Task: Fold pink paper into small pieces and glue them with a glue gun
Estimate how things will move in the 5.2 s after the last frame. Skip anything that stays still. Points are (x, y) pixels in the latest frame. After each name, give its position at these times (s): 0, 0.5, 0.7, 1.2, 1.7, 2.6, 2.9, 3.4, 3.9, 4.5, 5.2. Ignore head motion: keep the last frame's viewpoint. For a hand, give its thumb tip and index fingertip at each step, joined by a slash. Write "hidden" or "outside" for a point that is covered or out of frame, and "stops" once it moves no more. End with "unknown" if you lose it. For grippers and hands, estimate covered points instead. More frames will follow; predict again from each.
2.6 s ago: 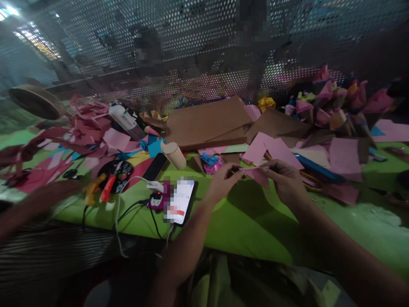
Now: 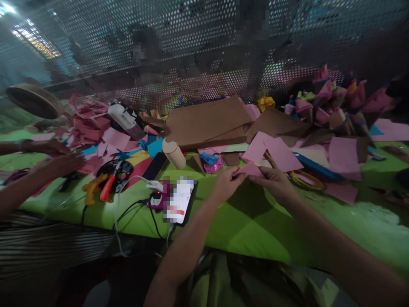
folded pink paper triangle: (248, 170) (244, 165) (245, 165) (250, 173) (251, 174) (252, 172) (252, 172) (225, 154) (222, 152) (227, 152) (228, 153)
small folded pink paper piece: (253, 171) (249, 167) (249, 167) (257, 177) (259, 177) (260, 175) (259, 176) (266, 164) stops
left hand: (247, 173)/(241, 179) (240, 168)/(237, 175) (239, 167)/(238, 176) (241, 172)/(242, 180) (240, 170)/(239, 178) (243, 171)/(241, 175) (242, 169)/(241, 173) (213, 155)/(214, 160) (209, 154)/(209, 157) (213, 153)/(214, 157) (217, 152)/(215, 157)
right hand: (247, 178)/(248, 178) (253, 170)/(255, 175) (254, 170)/(254, 172) (253, 171)/(253, 171) (257, 167)/(258, 170) (256, 165)/(256, 165) (257, 164)/(257, 163) (269, 159)/(269, 154) (243, 206)/(235, 187) (246, 213)/(233, 193) (244, 214)/(234, 190)

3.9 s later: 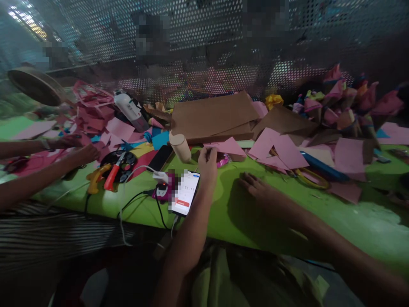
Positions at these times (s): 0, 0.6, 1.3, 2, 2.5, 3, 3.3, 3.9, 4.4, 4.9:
folded pink paper triangle: (229, 147) (234, 147) (235, 147) (243, 150) (243, 153) (248, 156) (251, 157) (249, 160) stops
pink hot glue gun: hidden outside outside outside outside (393, 196) (368, 182) (273, 170) (269, 169) (269, 168)
left hand: (215, 148)/(216, 151) (220, 148)/(221, 151) (224, 146)/(222, 152) (230, 148)/(226, 153) (235, 154)/(229, 153) (241, 157)/(232, 158) (244, 157)/(234, 160) (244, 159)/(236, 163) stops

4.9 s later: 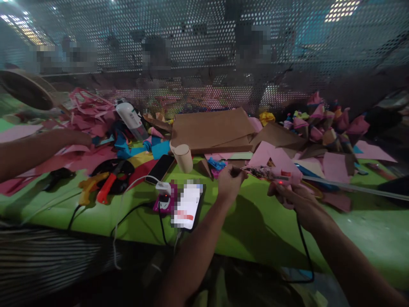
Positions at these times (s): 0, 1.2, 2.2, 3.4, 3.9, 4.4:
pink hot glue gun: (282, 177) (284, 179) (287, 179) (290, 179) stops

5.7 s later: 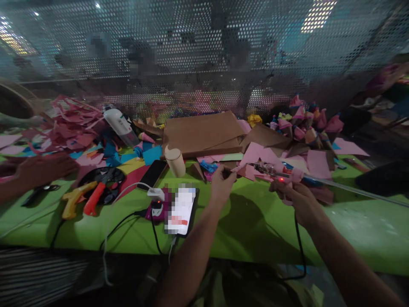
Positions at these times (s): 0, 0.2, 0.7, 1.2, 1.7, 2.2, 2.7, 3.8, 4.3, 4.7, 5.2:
folded pink paper triangle: (246, 171) (246, 171) (247, 171) (246, 172) (245, 172) (244, 170) (241, 167) (218, 157) (221, 159) (223, 160) (224, 161)
pink hot glue gun: (284, 175) (282, 176) (285, 175) (280, 177) (278, 177) (287, 175) (340, 178) (353, 207) stops
left hand: (235, 173)/(232, 175) (235, 172)/(232, 174) (238, 172)/(231, 174) (238, 171)/(232, 174) (238, 171)/(231, 174) (238, 169)/(230, 173) (235, 168)/(226, 170) (210, 161)/(204, 164) (216, 161)/(209, 164) (217, 163)/(211, 164) (221, 163)/(213, 166)
right hand: (272, 181)/(272, 191) (271, 181)/(271, 192) (274, 180)/(273, 191) (269, 182)/(268, 192) (269, 183)/(267, 193) (279, 181)/(275, 191) (325, 188)/(326, 190) unknown

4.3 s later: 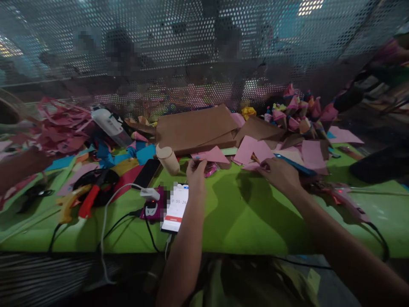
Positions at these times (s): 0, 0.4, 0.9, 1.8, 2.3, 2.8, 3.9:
folded pink paper triangle: (214, 155) (216, 156) (217, 157) (232, 164) stops
small folded pink paper piece: (253, 166) (251, 166) (257, 167) (238, 166) (241, 165) stops
left hand: (208, 157)/(202, 160) (210, 159)/(205, 161) (214, 159)/(207, 162) (227, 165)/(220, 167) (227, 167)/(223, 167) (228, 167)/(224, 166) (230, 163)/(223, 166)
right hand: (258, 167)/(260, 168) (256, 169)/(251, 163) (255, 164)/(258, 165) (237, 163)/(239, 163) stops

